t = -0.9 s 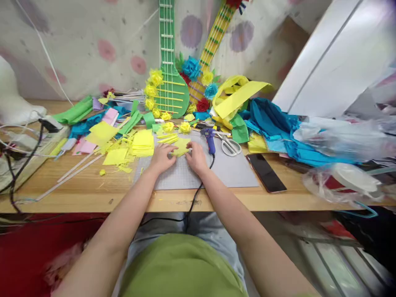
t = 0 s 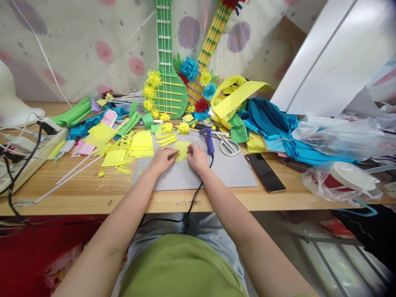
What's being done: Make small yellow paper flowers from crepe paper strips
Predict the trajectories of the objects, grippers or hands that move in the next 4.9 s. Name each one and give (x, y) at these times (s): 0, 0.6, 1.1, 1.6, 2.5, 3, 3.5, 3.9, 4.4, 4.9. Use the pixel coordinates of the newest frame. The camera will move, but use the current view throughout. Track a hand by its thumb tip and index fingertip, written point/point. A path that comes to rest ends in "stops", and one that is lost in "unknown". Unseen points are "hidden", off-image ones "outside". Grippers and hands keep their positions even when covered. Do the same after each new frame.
right hand: (192, 155)/(187, 149) (187, 155)/(186, 148) (186, 156)/(185, 145) (185, 156)/(185, 145) (185, 156)/(185, 146) (185, 156)/(185, 146) (185, 156)/(184, 146) (185, 156)/(184, 146) stops

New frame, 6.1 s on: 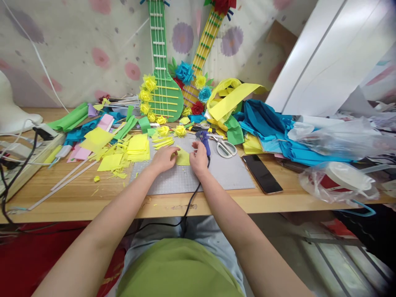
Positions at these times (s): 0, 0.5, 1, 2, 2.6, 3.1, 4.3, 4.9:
small yellow crepe paper piece: (183, 158) (181, 154) (181, 153) (177, 153) (175, 153) (176, 153) stops
left hand: (175, 157)/(180, 151) (182, 158)/(177, 155) (174, 160)/(178, 159) (174, 158)/(172, 157) (169, 159)/(175, 155) (172, 156)/(175, 154) (176, 156)/(176, 158) (174, 161)/(173, 158)
right hand: (195, 154)/(192, 145) (193, 155)/(189, 146) (192, 155)/(189, 147) (185, 159)/(181, 149) (180, 155)/(177, 150) (183, 155)/(178, 151) (182, 156)/(178, 157) (181, 162)/(180, 161)

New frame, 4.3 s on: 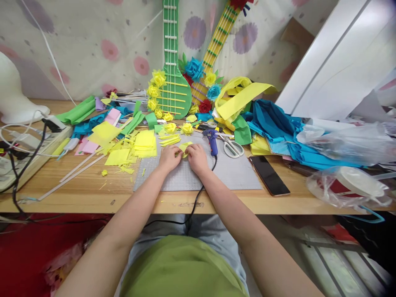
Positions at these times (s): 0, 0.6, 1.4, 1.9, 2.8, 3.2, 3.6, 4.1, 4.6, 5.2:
left hand: (183, 153)/(183, 155) (180, 158)/(179, 155) (179, 158)/(181, 156) (180, 156)/(181, 156) (183, 155)/(181, 155) (184, 155)/(183, 156) (181, 156)/(183, 156) (174, 157)/(179, 152) (178, 159)/(183, 153) (182, 155)/(185, 152)
right hand: (189, 153)/(184, 154) (188, 159)/(187, 158) (187, 155)/(187, 150) (187, 154)/(187, 149) (187, 154)/(187, 150) (188, 154)/(187, 149) (192, 153)/(189, 148) (191, 154)/(188, 148) (194, 155)/(191, 147) (193, 154)/(193, 144)

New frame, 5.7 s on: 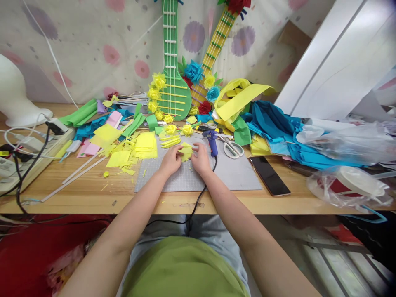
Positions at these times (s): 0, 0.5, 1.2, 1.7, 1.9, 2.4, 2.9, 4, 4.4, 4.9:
left hand: (178, 158)/(184, 148) (177, 162)/(185, 148) (184, 155)/(187, 152) (185, 156)/(186, 149) (184, 157)/(185, 148) (183, 156)/(185, 155) (184, 157)/(186, 157) (186, 158)/(186, 157) (187, 159)/(185, 157) (174, 156)/(181, 153)
right hand: (194, 156)/(193, 145) (187, 159)/(187, 149) (192, 153)/(189, 147) (191, 157)/(189, 148) (192, 157)/(190, 149) (189, 159)/(188, 150) (194, 158)/(189, 149) (190, 159)/(187, 151) stops

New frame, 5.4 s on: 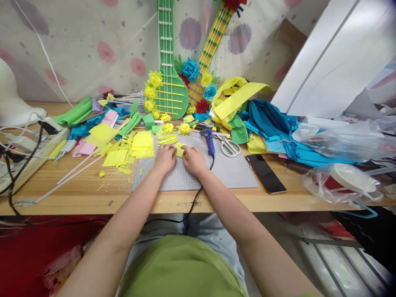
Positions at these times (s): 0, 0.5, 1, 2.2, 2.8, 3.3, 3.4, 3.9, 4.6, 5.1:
left hand: (174, 154)/(178, 150) (173, 153)/(178, 150) (177, 157)/(182, 147) (177, 154)/(173, 144) (175, 155)/(175, 145) (176, 154)/(179, 155) (176, 154)/(181, 156) (177, 155)/(179, 155) (173, 155)/(169, 150) (180, 144)/(182, 142)
right hand: (185, 157)/(180, 150) (188, 155)/(182, 149) (192, 156)/(186, 149) (188, 155)/(188, 149) (189, 155)/(187, 151) (188, 155)/(187, 152) (188, 155)/(187, 152) (186, 155)/(186, 153) (192, 156)/(188, 153) (197, 151)/(196, 147)

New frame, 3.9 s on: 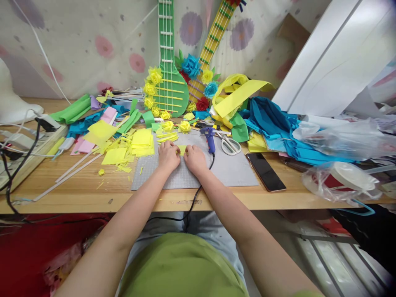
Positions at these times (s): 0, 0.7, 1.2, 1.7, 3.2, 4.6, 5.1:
left hand: (177, 153)/(179, 153) (173, 153)/(169, 148) (180, 143)/(182, 140) (184, 150)/(185, 149) (178, 150)/(179, 141) (176, 154)/(179, 144) (177, 154)/(179, 147)
right hand: (186, 154)/(187, 151) (192, 155)/(188, 151) (197, 150)/(196, 146) (197, 149)/(196, 145) (190, 150)/(195, 142) (195, 152)/(187, 147) (190, 154)/(187, 148)

